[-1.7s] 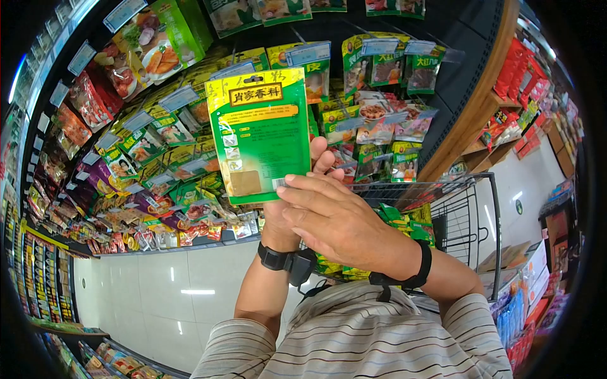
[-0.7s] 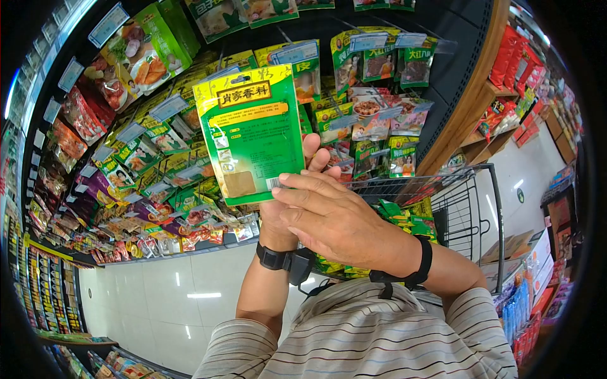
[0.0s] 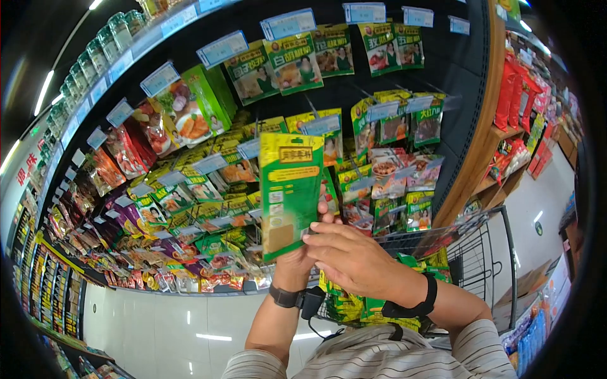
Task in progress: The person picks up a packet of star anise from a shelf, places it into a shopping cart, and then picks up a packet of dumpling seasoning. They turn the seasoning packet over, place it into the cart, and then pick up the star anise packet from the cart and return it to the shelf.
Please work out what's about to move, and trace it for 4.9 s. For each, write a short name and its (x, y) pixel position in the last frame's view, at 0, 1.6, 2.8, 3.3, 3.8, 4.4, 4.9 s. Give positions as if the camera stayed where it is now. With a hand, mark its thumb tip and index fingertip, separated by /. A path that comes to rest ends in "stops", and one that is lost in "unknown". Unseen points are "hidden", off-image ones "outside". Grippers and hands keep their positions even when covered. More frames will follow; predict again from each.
green and yellow dumpling seasoning packet: (290, 194) (250, 265) (64, 302) (59, 309) (52, 314) (268, 163) (262, 129)
left hand: (299, 204)/(321, 189) (191, 283)/(186, 293) (153, 290)/(166, 291) (119, 346)/(127, 357) (114, 366)/(114, 370) (241, 171)/(243, 152) (240, 135)/(245, 124)
right hand: (321, 268)/(315, 251) (381, 253)/(375, 258) (383, 248)/(376, 251) (388, 244)/(381, 249) (390, 241)/(383, 245) (331, 163)/(326, 163) (289, 112)/(292, 119)

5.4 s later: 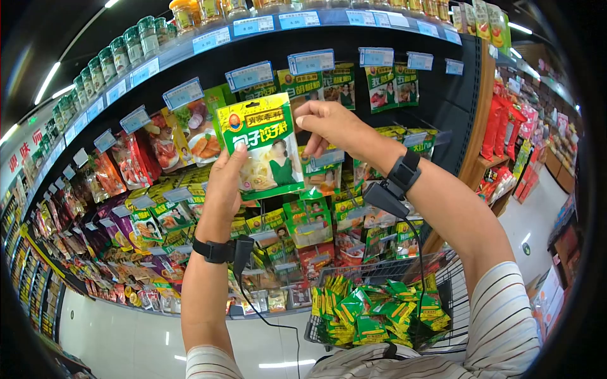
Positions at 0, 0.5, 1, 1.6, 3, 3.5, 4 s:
green and yellow dumpling seasoning packet: (261, 147) (251, 151) (253, 134) (262, 114) (253, 109) stops
left hand: (242, 145)/(249, 137) (227, 148)/(237, 141) (230, 131)/(238, 126) (242, 107)/(249, 108) (265, 135)/(247, 124) (322, 234)/(323, 228) (332, 300)/(330, 302)
right hand: (300, 121)/(296, 122) (277, 79)/(275, 75) (280, 58)/(272, 52) (276, 62)/(272, 55) (403, 233)/(389, 229) (424, 266)/(415, 266) (424, 295)/(417, 297)

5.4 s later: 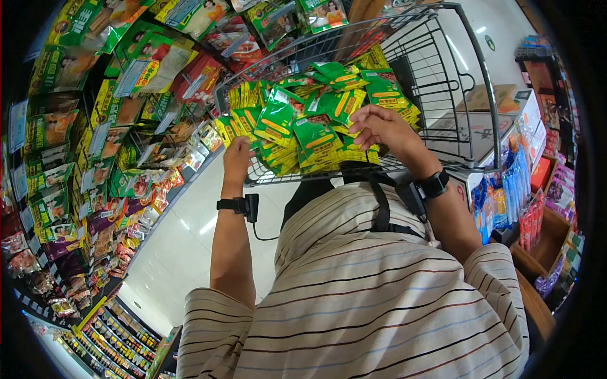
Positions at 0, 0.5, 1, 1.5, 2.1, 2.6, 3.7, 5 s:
green and yellow star anise packet: (279, 116) (280, 112) (308, 101) (298, 107) (264, 106) (278, 94) (353, 12) outside
left hand: (248, 142)/(250, 140) (277, 139)/(276, 133) (271, 99)/(289, 86) (247, 127)/(257, 119) (222, 134)/(231, 125) (230, 123)/(240, 115) (338, 29)/(322, 10) outside
right hand: (363, 117)/(354, 119) (361, 120)/(353, 122) (316, 125)/(310, 100) (314, 85)/(289, 89) (303, 93)/(281, 86) (324, 88)/(301, 80) (414, 18)/(389, 12) unknown

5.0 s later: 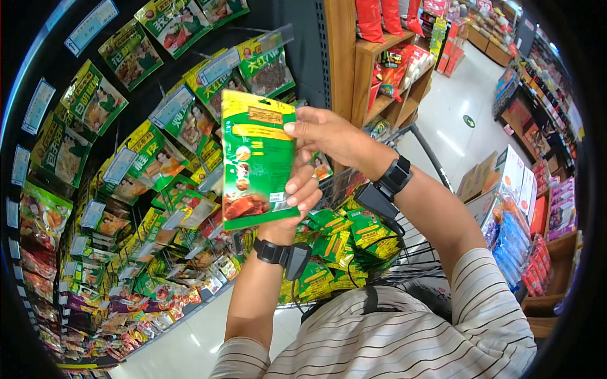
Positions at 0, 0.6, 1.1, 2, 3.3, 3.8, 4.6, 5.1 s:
green and yellow star anise packet: (259, 160) (280, 161) (262, 170) (252, 160) (262, 105) (276, 80) (280, 74) (259, 76)
left hand: (280, 159)/(305, 159) (227, 179)/(268, 167) (249, 195)/(255, 174) (246, 181)/(251, 170) (251, 102)/(250, 96) (263, 78)/(258, 75) (262, 65)/(257, 68) (259, 75)/(248, 76)
right hand: (288, 124)/(280, 125) (307, 120)/(302, 121) (297, 129)/(295, 137) (295, 130)/(290, 132) (293, 35)/(284, 41) (317, 24)/(303, 28) (319, 29)/(305, 35) (329, 64)/(311, 68)

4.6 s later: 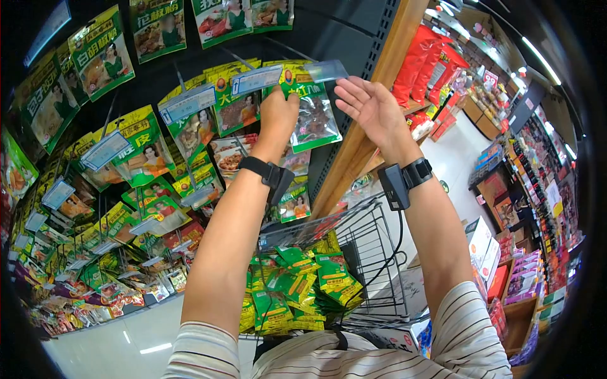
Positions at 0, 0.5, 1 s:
green and yellow star anise packet: (307, 109) (284, 102) hidden
left hand: (294, 93)/(285, 93) (286, 102)/(272, 97) (232, 243)/(233, 237)
right hand: (369, 81)/(349, 79) (366, 119)/(343, 115) (325, 244)/(311, 243)

